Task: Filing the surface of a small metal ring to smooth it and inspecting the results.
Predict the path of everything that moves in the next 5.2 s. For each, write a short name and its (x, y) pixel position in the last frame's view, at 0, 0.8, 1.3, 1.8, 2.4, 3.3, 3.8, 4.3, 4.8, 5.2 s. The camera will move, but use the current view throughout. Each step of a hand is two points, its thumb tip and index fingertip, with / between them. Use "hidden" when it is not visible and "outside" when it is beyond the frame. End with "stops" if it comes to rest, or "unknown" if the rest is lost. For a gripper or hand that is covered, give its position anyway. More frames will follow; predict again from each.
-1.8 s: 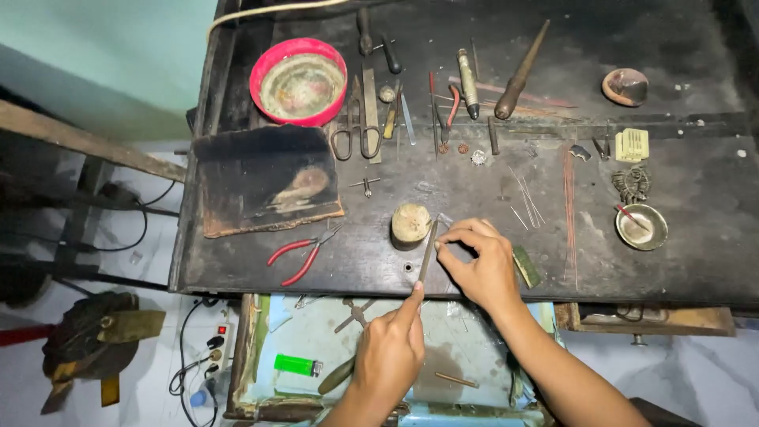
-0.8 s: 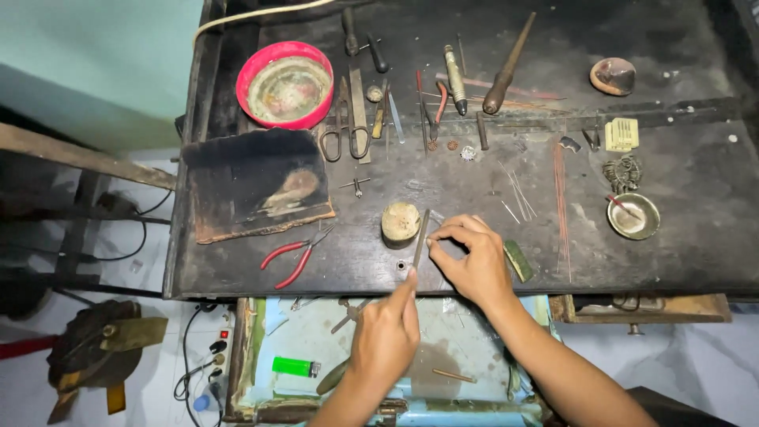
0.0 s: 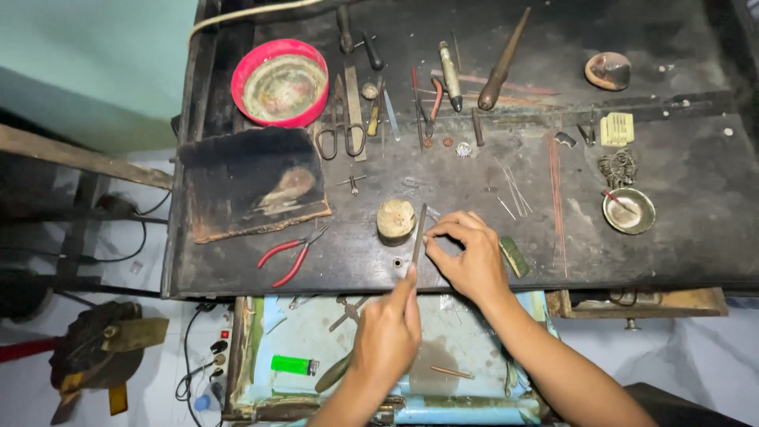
flat metal hand file: (417, 246) (351, 267) (364, 283) (357, 324) (354, 311) (362, 306) (366, 312) (368, 317) (340, 307) (358, 290)
small ornate metal ring: (426, 238) (431, 282) (432, 301) (442, 306) (444, 301) (447, 294) (447, 294) (449, 294) (453, 291) (468, 295)
left hand: (411, 293)/(415, 270) (408, 306)/(395, 289) (419, 300)/(418, 298) (427, 312)/(421, 307) (429, 307)/(424, 301) (435, 302)/(429, 297) (435, 304)/(430, 298) (438, 302)/(426, 297) (425, 300)/(409, 296) (392, 300)/(391, 284)
right hand: (427, 237)/(427, 237) (444, 284)/(460, 271) (440, 311)/(464, 279) (455, 316)/(479, 291) (454, 310)/(481, 284) (457, 304)/(484, 279) (460, 304)/(482, 280) (461, 301)/(474, 275) (465, 300)/(475, 278) (489, 300)/(486, 284)

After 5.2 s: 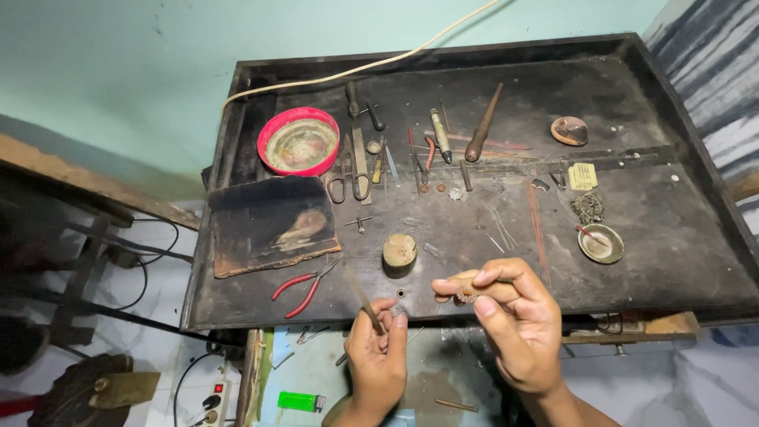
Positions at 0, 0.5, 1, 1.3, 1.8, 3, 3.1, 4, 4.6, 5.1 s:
flat metal hand file: (369, 311) (406, 316) (381, 314) (396, 308) (390, 291) (417, 311) (417, 313) (388, 281) (389, 263) (389, 262)
small ornate metal ring: (465, 297) (468, 273) (451, 261) (441, 258) (399, 258) (431, 284) (431, 286) (398, 256) stops
left hand: (399, 318)/(397, 305) (401, 352)/(410, 333) (382, 341)/(385, 318) (393, 347)/(387, 314) (387, 329)/(385, 300) (412, 343)/(413, 317) (412, 343)/(414, 317) (387, 320)/(384, 291) (380, 292)/(387, 267) (380, 292)/(385, 266)
right hand: (482, 299)/(479, 287) (477, 278)/(470, 273) (454, 273)/(468, 252) (441, 269)/(447, 256) (402, 264)/(406, 255) (435, 289)/(436, 285) (438, 288)/(436, 289) (403, 263)/(403, 262) stops

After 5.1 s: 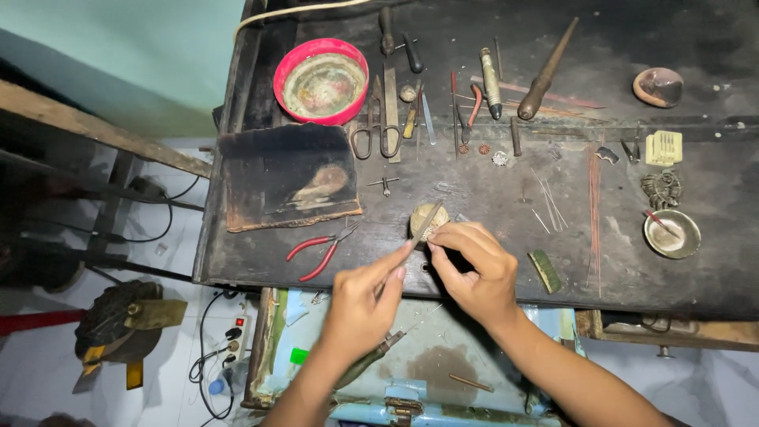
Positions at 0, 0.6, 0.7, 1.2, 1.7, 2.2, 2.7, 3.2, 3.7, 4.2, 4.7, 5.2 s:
flat metal hand file: (415, 240) (424, 231) (424, 230) (418, 238) (426, 222) (415, 247) (417, 235) (424, 220) (418, 234) (423, 223) stops
left hand: (402, 272)/(410, 243) (411, 257)/(425, 231) (411, 261)/(419, 232) (408, 267)/(416, 238) (414, 254)/(422, 226) (411, 295)/(408, 261) (405, 275)/(413, 249) (407, 248)/(419, 232) (418, 278)/(416, 245) (412, 259)/(421, 232) (405, 254)/(418, 236) (419, 262)/(423, 233)

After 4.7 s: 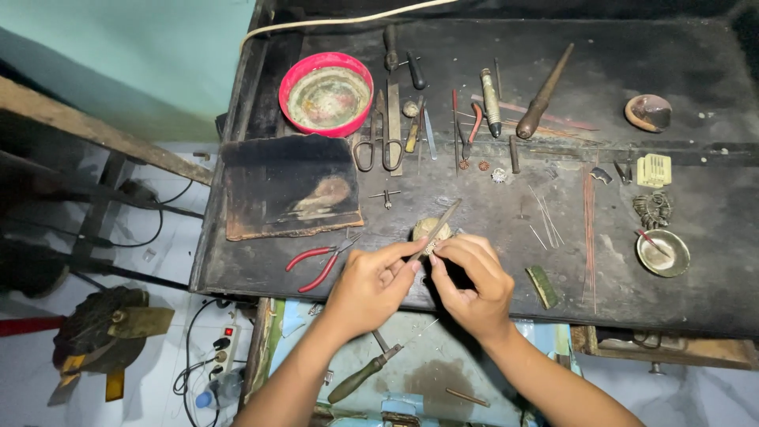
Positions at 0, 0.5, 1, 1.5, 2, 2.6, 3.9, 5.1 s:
flat metal hand file: (432, 234) (428, 236) (422, 257) (421, 257) (432, 236) (423, 254) (429, 239) (434, 237)
left hand: (409, 266)/(422, 249) (424, 275)/(428, 246) (418, 299)/(421, 268) (407, 299)/(417, 275) (415, 270)/(427, 253) (420, 298)/(422, 269) (424, 276)/(429, 251) (409, 265)/(425, 252)

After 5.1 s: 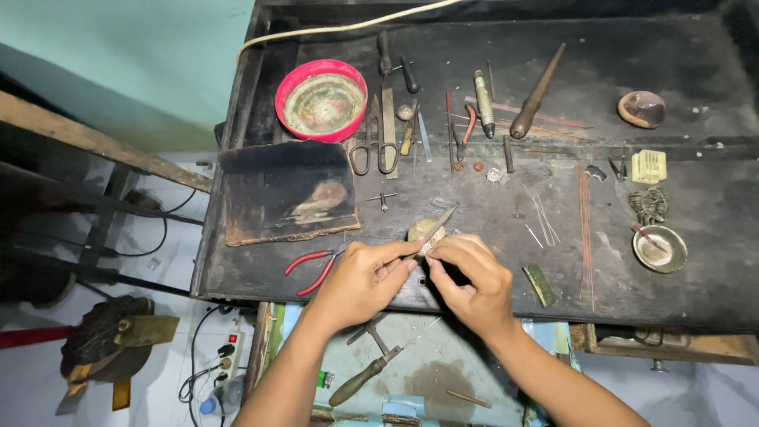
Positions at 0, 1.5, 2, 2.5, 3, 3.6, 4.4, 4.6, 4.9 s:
flat metal hand file: (427, 237) (418, 248) (416, 249) (422, 242) (417, 253) (420, 247) (416, 270) (414, 272) (414, 259)
left hand: (403, 265)/(419, 252) (418, 287)/(422, 264) (404, 280)/(415, 265) (415, 274)/(421, 260) (413, 289)/(419, 265) (421, 284)/(425, 265) (416, 315)/(416, 291) (416, 317)/(417, 293) (404, 301)/(412, 281)

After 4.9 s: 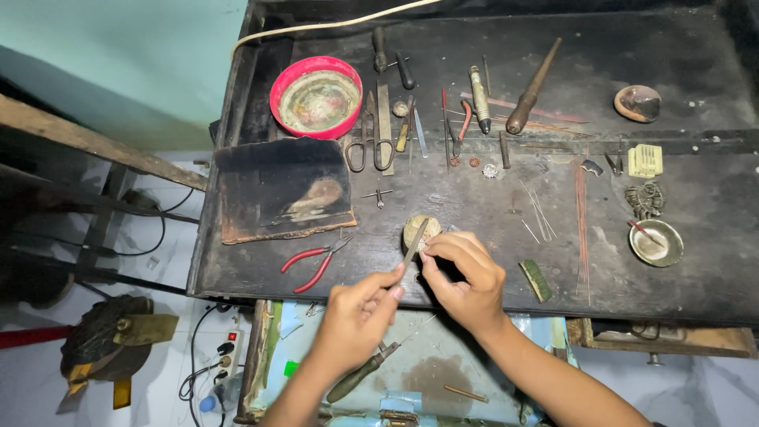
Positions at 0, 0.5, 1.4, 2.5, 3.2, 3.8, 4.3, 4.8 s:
flat metal hand file: (410, 255) (418, 238) (418, 235) (416, 232) (409, 233) (395, 264) (410, 282) (419, 300)
small ornate metal ring: (422, 247) (423, 246) (425, 247) (426, 247) (425, 246) (442, 255) (425, 241) (450, 241)
left hand: (401, 297)/(408, 277) (411, 274)/(416, 253) (414, 272)/(418, 251) (406, 267)/(414, 251) (405, 275)/(406, 241) (400, 287)/(389, 258) (411, 298)/(407, 272) (417, 314)/(420, 288)
right hand: (427, 252)/(428, 257) (427, 253)/(429, 255) (430, 252)/(429, 257) (428, 251)/(427, 255) (430, 253)/(430, 255) (443, 262)/(453, 249) (432, 250)/(439, 240) (447, 254)/(457, 240)

